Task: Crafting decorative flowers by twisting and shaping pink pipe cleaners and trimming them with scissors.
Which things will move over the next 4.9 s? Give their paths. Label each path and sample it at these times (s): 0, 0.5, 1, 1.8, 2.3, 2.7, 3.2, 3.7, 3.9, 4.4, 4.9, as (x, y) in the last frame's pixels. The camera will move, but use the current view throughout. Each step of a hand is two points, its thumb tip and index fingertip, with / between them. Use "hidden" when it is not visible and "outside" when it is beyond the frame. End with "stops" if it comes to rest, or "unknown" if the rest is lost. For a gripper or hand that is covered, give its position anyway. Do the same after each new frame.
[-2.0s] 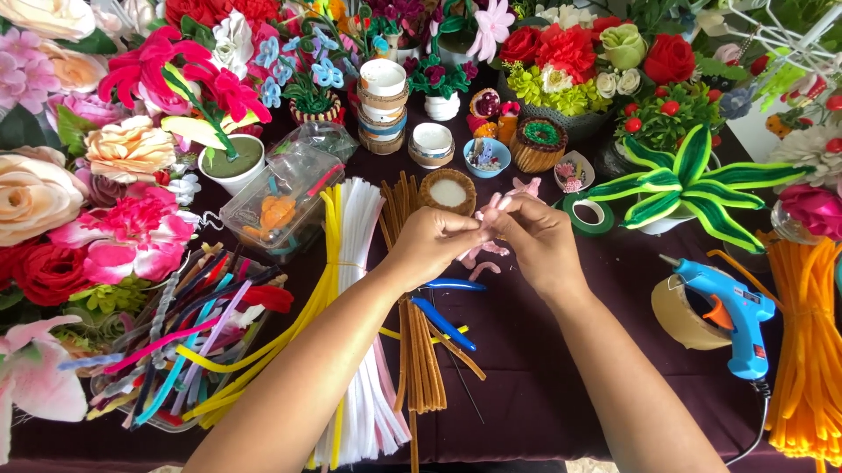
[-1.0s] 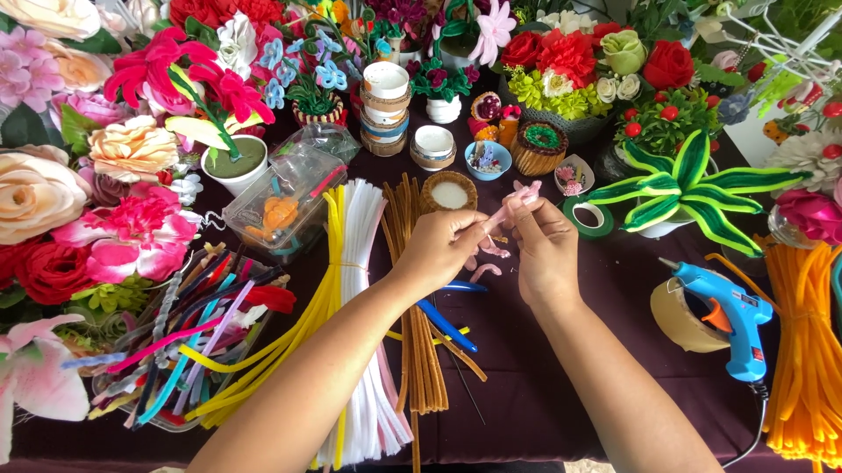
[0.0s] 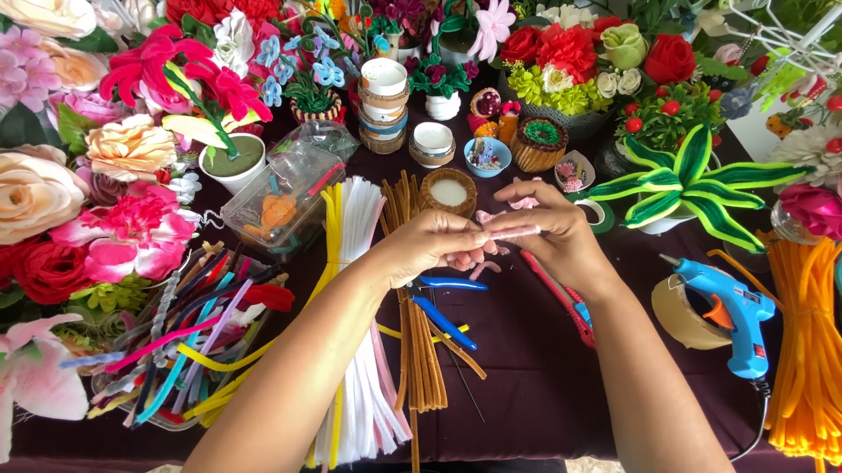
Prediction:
pink pipe cleaner flower piece: (500, 234) (501, 233) (488, 216) (501, 242) (501, 255) (499, 254) (491, 220) (489, 208) (492, 216) (484, 223) (479, 216)
left hand: (484, 239)/(492, 247) (489, 246)/(494, 253) (482, 232)/(487, 235) (494, 250)/(497, 265) (491, 263)/(495, 274) (490, 259)/(494, 271) (486, 223)/(493, 232) (483, 226)/(490, 223) (480, 211)/(493, 205) (484, 231)/(483, 232) (474, 211)/(480, 208)
right hand: (495, 235)/(486, 223) (494, 244)/(490, 238) (491, 226)/(493, 223) (503, 238)/(490, 227) (496, 252)/(485, 246) (495, 256)/(490, 247) (496, 222)/(500, 221) (487, 218)/(487, 217) (499, 223)/(498, 218) (488, 219)/(486, 225) (477, 213)/(474, 204)

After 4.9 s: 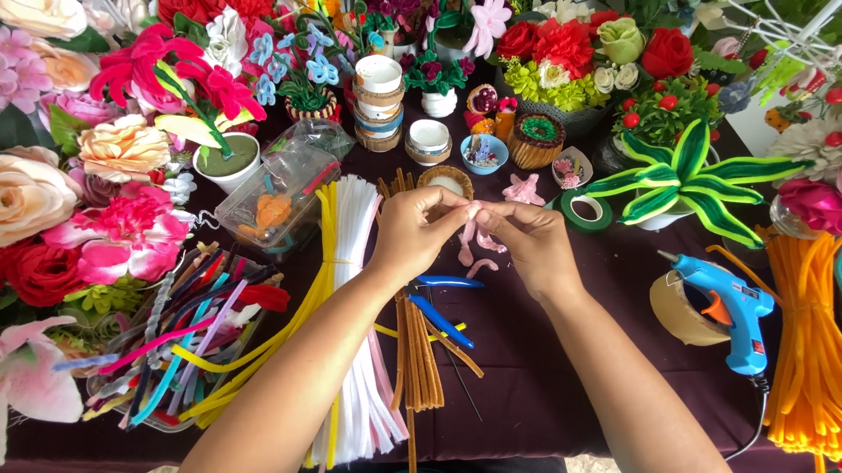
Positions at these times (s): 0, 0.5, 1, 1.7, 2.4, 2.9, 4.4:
right hand: (473, 211)/(470, 202) (478, 212)/(481, 201) (476, 211)/(476, 195) (481, 213)/(482, 200) (474, 217)/(484, 200) (485, 205)/(493, 191) (485, 209)/(489, 200)

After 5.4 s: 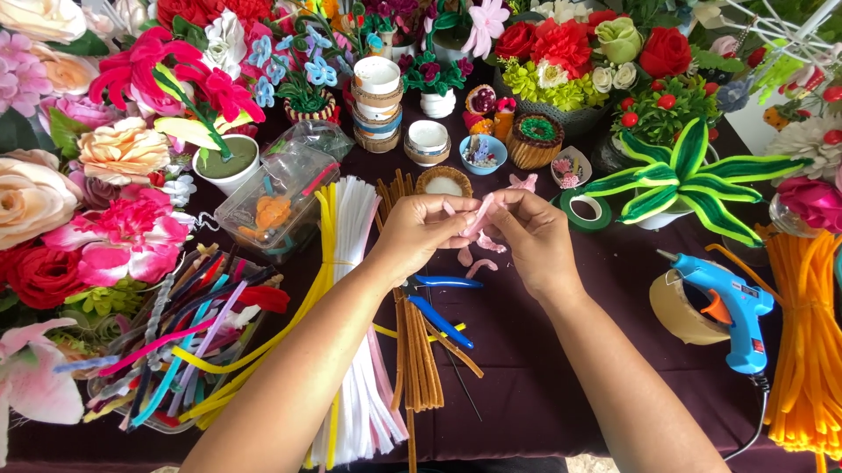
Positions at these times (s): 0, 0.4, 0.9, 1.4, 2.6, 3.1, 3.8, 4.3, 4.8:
pink pipe cleaner flower piece: (475, 217) (476, 215) (471, 217) (479, 224) (472, 210) (475, 219) (467, 235) (473, 208) (471, 213)
left hand: (473, 222)/(478, 201) (476, 228)/(476, 215) (470, 216)/(473, 211) (483, 222)/(489, 221) (477, 220)/(478, 211) (477, 227)/(480, 213) (476, 231)/(481, 228) (469, 223)/(472, 218) (473, 226)/(476, 219)
right hand: (484, 204)/(483, 203) (477, 211)/(481, 200) (488, 205)/(486, 189) (487, 209)/(483, 192) (483, 209)/(487, 203) (473, 222)/(476, 211) (472, 221)/(471, 215) (472, 221)/(477, 199) (481, 204)/(483, 198)

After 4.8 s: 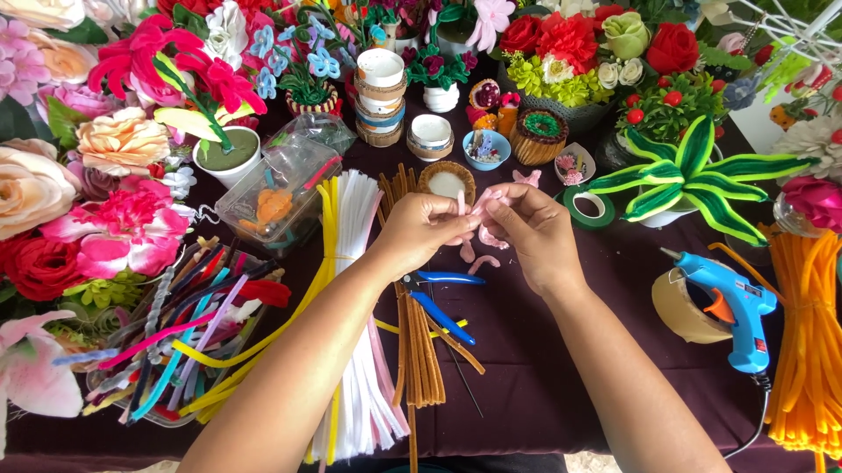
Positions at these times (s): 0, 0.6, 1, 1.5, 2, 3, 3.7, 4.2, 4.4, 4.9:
pink pipe cleaner flower piece: (475, 209) (474, 211) (477, 210) (473, 203) (476, 217) (473, 218) (464, 241) (468, 239) (473, 236) (475, 207)
left hand: (477, 222)/(480, 215) (478, 223)/(482, 213) (485, 221)/(486, 210) (470, 203)/(473, 199) (483, 224)/(491, 218) (475, 232)/(480, 224) (464, 249)/(470, 241) (469, 245)/(475, 239) (470, 242)/(477, 237) (472, 217)/(474, 210)
right hand: (486, 200)/(488, 194) (487, 202)/(492, 197) (486, 206)/(491, 194) (484, 207)/(492, 192) (477, 218)/(481, 186) (476, 224)/(474, 207) (474, 241)/(467, 230) (474, 239)/(472, 234) (478, 235)/(474, 230) (492, 206)/(489, 202)

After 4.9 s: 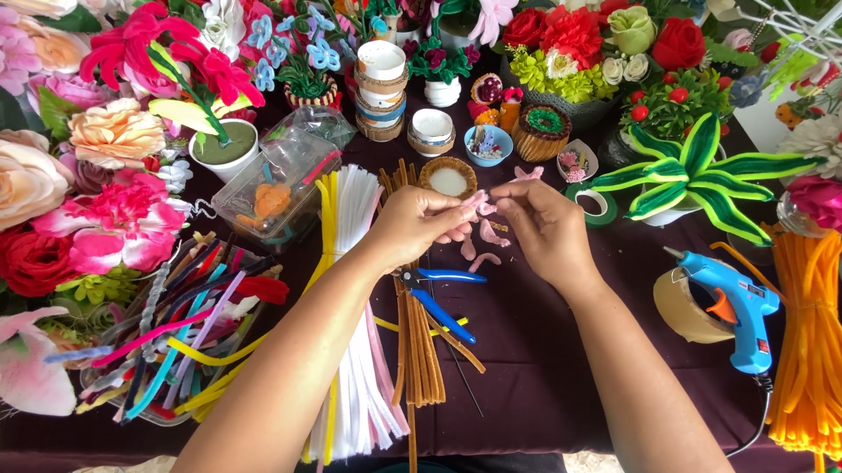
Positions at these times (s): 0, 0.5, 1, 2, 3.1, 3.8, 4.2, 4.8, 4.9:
pink pipe cleaner flower piece: (478, 204) (479, 206) (480, 199) (467, 226) (471, 236) (479, 207) (475, 201) (468, 217) (468, 218)
left hand: (474, 213)/(477, 206) (478, 218)/(480, 207) (477, 208)/(484, 204) (465, 230)/(472, 229) (471, 237)/(478, 237) (468, 214)/(474, 211) (464, 210)/(471, 207) (464, 223)/(469, 220) (465, 225)/(469, 222)
right hand: (495, 202)/(491, 199) (486, 204)/(487, 204) (489, 208)/(490, 206) (484, 222)/(478, 215) (478, 229)/(478, 227) (494, 210)/(493, 212) (487, 212)/(485, 214) (484, 213)/(475, 209) (476, 217)/(473, 215)

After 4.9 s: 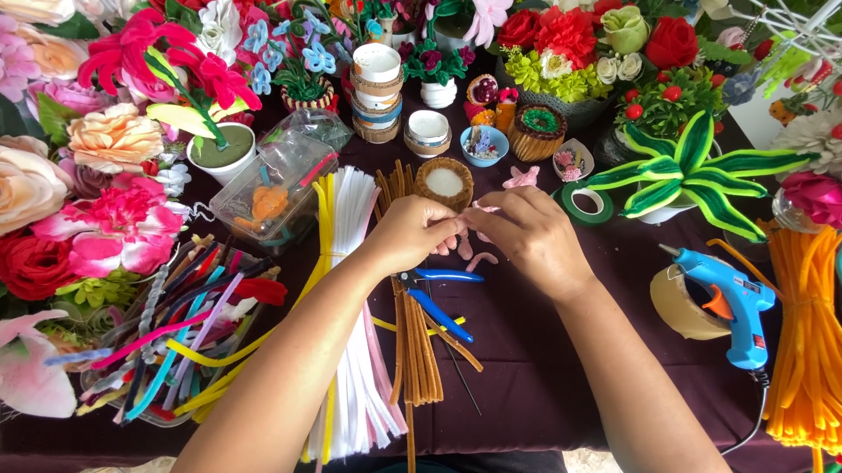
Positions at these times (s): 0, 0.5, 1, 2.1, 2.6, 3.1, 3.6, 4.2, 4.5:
pink pipe cleaner flower piece: (463, 218) (469, 220) (471, 219) (470, 225) (485, 238) (481, 205) (467, 217) (475, 211) (475, 210)
left hand: (461, 225)/(464, 222) (464, 228)/(468, 227) (466, 226)/(472, 223) (463, 230)/(471, 231) (470, 244)/(482, 256) (473, 206)/(490, 194) (462, 214)/(471, 211) (466, 220)/(463, 240) (463, 220)/(457, 244)
right hand: (470, 217)/(467, 215) (472, 220)/(474, 218) (479, 216)/(481, 218) (474, 220)/(477, 230) (489, 241)/(481, 238) (488, 205)/(484, 197) (483, 208)/(475, 213) stops

